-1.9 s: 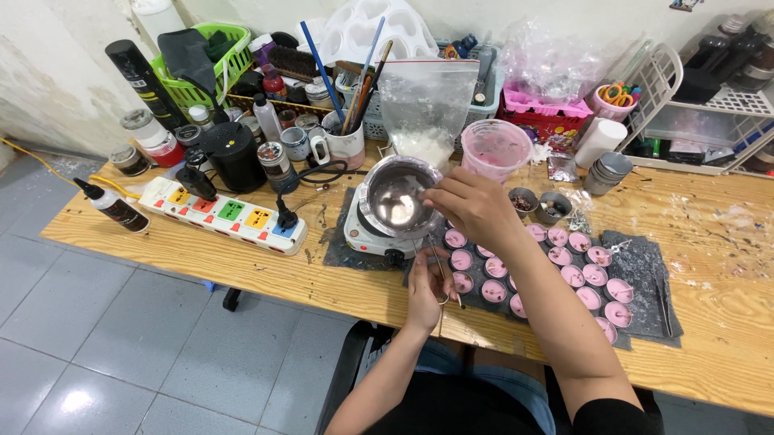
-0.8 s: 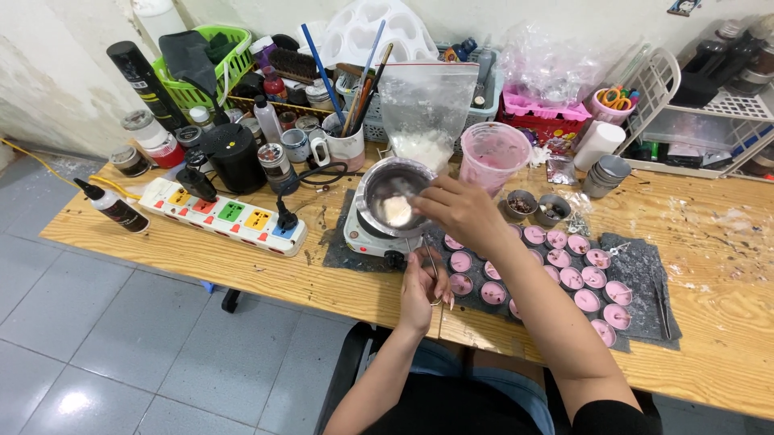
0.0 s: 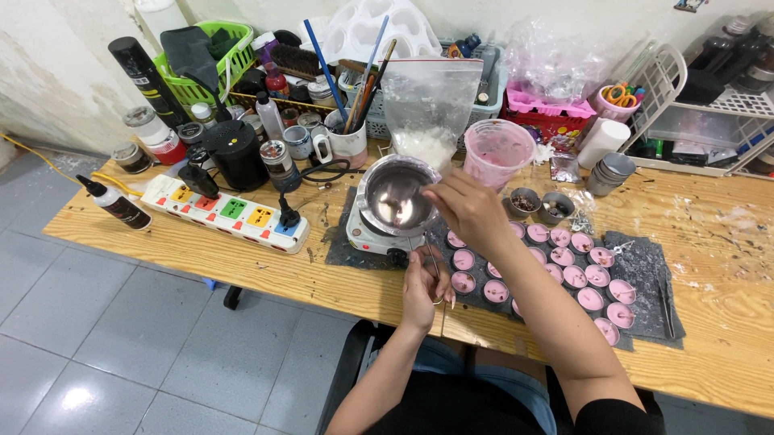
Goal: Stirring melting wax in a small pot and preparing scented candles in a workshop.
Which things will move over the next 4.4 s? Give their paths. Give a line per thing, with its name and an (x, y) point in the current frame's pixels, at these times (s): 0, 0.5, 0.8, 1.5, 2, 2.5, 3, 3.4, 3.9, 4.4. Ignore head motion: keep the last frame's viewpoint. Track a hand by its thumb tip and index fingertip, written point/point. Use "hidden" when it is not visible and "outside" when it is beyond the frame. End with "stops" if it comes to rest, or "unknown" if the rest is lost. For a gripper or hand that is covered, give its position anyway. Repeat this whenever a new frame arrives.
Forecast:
small steel melting pot with wire handle: (400, 196) (400, 195) (399, 193) (402, 178) (398, 186) (403, 189) stops
metal spoon: (418, 190) (418, 189) (415, 183) (412, 173) (416, 180) (416, 183) (420, 181) (429, 177) (432, 181) (438, 171)
left hand: (409, 253)/(441, 256) (410, 253)/(441, 256) (411, 248)/(441, 253) (390, 231)/(401, 234) (348, 231)/(347, 207) (363, 217)/(357, 198) (363, 216)/(359, 196) (382, 229)/(366, 220) (443, 229)/(454, 236) (471, 199)/(483, 212)
right hand: (426, 197)/(429, 192) (426, 193)/(428, 186) (427, 192)/(428, 182) (429, 183)/(428, 173) (428, 186)/(426, 177) (426, 185)/(428, 179) (434, 185)/(434, 179) (440, 181)/(441, 175) (447, 174)/(444, 172) (466, 166)/(462, 160)

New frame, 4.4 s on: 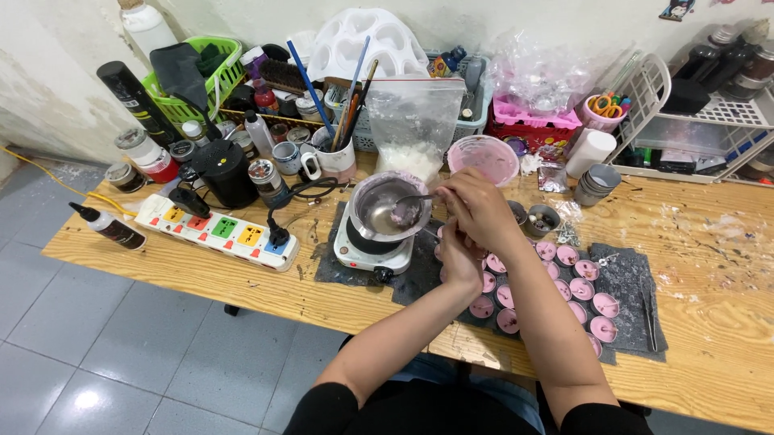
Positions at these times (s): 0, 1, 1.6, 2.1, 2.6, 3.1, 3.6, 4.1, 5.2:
small steel melting pot with wire handle: (391, 207) (391, 198) (392, 209) (396, 213) (400, 209) (400, 206) (381, 231) (387, 232) (390, 228)
metal spoon: (415, 201) (418, 208) (404, 214) (411, 220) (417, 213) (411, 218) (403, 231) (400, 232) (409, 228)
left hand: (454, 218)/(465, 231) (447, 216)/(462, 204) (463, 234)/(461, 218) (460, 233)/(466, 223) (465, 233)/(466, 226) (471, 238)/(474, 230) (437, 247)/(455, 260) (434, 268)/(443, 280) (417, 274)/(428, 282)
right hand: (441, 196)/(437, 189) (431, 210)/(431, 203) (417, 225)/(416, 213) (423, 229)/(425, 219) (428, 215)/(431, 211) (425, 217)/(426, 211) (426, 221)/(425, 215) (421, 227)/(416, 218) (432, 240)/(422, 230)

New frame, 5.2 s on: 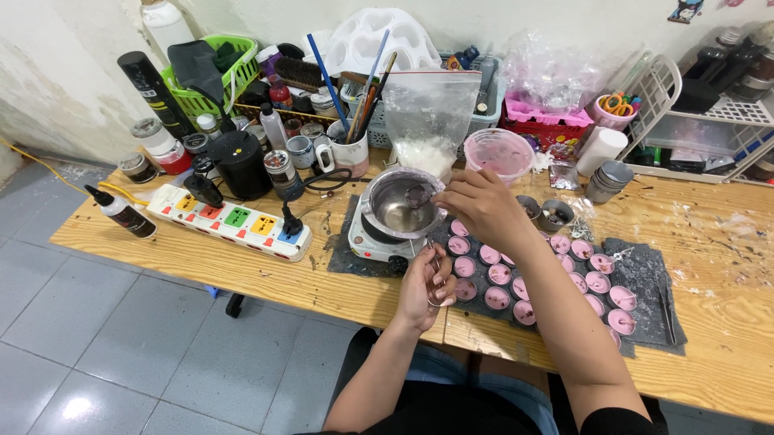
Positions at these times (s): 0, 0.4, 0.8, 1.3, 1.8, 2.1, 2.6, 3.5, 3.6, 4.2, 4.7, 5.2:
small steel melting pot with wire handle: (404, 203) (404, 204) (402, 203) (402, 204) (403, 205) (403, 205) (407, 204) (408, 205) (406, 207) (410, 216) (413, 219) (397, 212)
left hand: (430, 248)/(441, 256) (430, 250)/(441, 255) (431, 252)/(439, 253) (431, 251)/(440, 254) (431, 252)/(440, 254) (433, 253)/(441, 255) (443, 258)/(451, 257) (403, 259)/(401, 255) (393, 259)/(388, 251) (367, 263)/(364, 233) (368, 265)/(365, 234) (358, 253)/(353, 229)
right hand: (447, 210)/(438, 199) (438, 212)/(429, 202) (433, 215)/(427, 205) (434, 212)/(427, 205) (434, 209)/(429, 202) (434, 206)/(430, 201) (437, 208)/(428, 199) (441, 212)/(431, 203) (438, 213)/(432, 205) (436, 215)/(430, 208) (438, 208)/(441, 206) (424, 194)/(428, 197)

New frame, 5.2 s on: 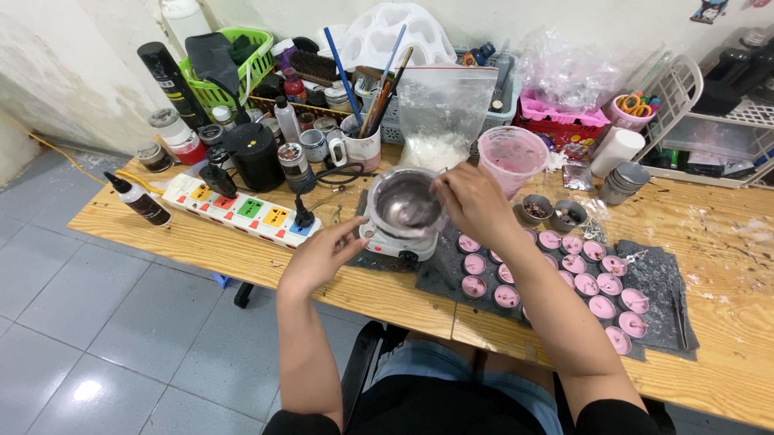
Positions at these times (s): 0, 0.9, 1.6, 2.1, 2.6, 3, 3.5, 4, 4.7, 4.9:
metal spoon: (431, 203) (423, 193) (427, 193) (424, 201) (425, 207) (426, 204) (442, 190) (449, 219) (460, 176) (469, 167)
left hand: (367, 244)/(363, 219) (370, 239)/(361, 221) (369, 258)/(364, 229) (372, 259)/(366, 228) (372, 257)/(366, 226) (375, 250)/(366, 226) (378, 240)/(371, 225) (364, 234)/(374, 222) (391, 235)/(421, 239) (398, 233)/(429, 250)
right hand: (436, 187)/(439, 190) (429, 165)/(432, 173) (443, 189)/(443, 186) (435, 208)/(433, 201) (437, 215)/(432, 208) (439, 211)/(432, 203) (456, 200)/(449, 192) (483, 254)/(470, 252) (490, 207)/(483, 196) (496, 191)/(490, 180)

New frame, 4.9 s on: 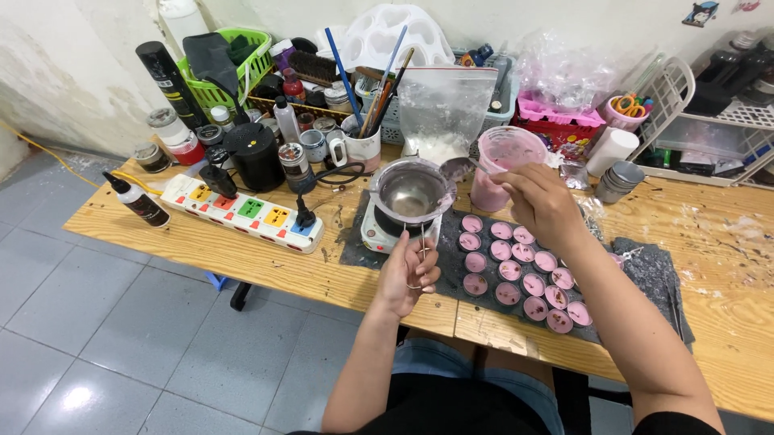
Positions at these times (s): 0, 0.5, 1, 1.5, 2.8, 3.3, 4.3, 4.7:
metal spoon: (476, 166) (481, 176) (483, 172) (462, 187) (474, 186) (478, 181) (470, 196) (458, 171)
left hand: (404, 231)/(435, 248) (402, 227)/(421, 248) (405, 229)/(424, 250) (418, 231)/(438, 252) (424, 234)/(452, 248) stops
right hand: (503, 189)/(498, 178) (517, 192)/(511, 191) (514, 194)/(509, 192) (490, 196)/(483, 193) (495, 217)/(491, 205) (496, 214)/(495, 206) (488, 243)/(481, 225) (483, 186)/(477, 180)

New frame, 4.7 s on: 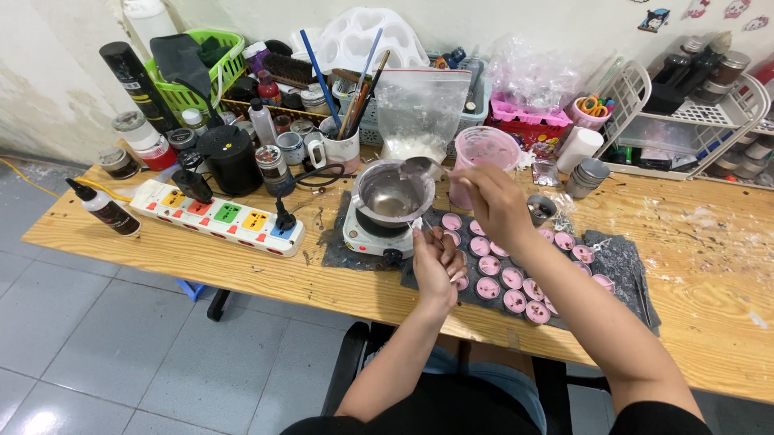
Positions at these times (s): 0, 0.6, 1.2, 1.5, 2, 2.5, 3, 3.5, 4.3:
metal spoon: (438, 168) (424, 173) (448, 164) (452, 140) (431, 170) (396, 174) (400, 170) (392, 187) (404, 179)
left hand: (413, 229)/(440, 240) (405, 227)/(431, 241) (398, 227)/(416, 244) (397, 227)/(416, 244) (398, 226)/(417, 243) (396, 227)/(420, 244) (396, 225)/(416, 245) (393, 225)/(409, 243) (376, 226)/(392, 234)
right hand: (463, 182)/(456, 176) (452, 186)/(440, 174) (491, 165)/(481, 166) (487, 146)/(477, 147) (462, 171)/(456, 171) (404, 165)/(406, 160) (403, 168)/(410, 164) (398, 183)/(403, 180) (409, 167)/(413, 164)

